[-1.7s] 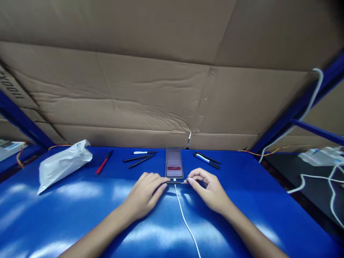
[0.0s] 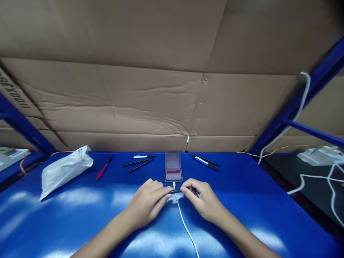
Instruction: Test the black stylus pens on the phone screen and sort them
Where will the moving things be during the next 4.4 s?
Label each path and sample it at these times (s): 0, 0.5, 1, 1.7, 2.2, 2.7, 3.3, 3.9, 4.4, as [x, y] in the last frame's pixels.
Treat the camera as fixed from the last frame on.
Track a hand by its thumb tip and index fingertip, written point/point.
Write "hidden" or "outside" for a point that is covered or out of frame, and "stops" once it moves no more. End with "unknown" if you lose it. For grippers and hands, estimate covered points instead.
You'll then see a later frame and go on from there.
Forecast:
black stylus pen: [176, 191] [175, 190] [176, 192] [176, 193] [174, 181] [171, 178] [171, 181] [173, 185] [143, 167]
left hand: [169, 196]/[174, 192] [167, 195]/[174, 194] [168, 196]/[174, 196] [169, 197]/[175, 194] [162, 181]/[165, 178] [160, 177]/[162, 168] [160, 179]/[161, 167] [166, 189]/[171, 184] [143, 169]/[143, 170]
right hand: [181, 188]/[181, 195] [183, 189]/[182, 187] [184, 186]/[183, 198] [183, 184]/[190, 202] [188, 178]/[190, 190] [186, 179]/[185, 194] [185, 181]/[185, 198] [188, 176]/[189, 188] [210, 168]/[210, 167]

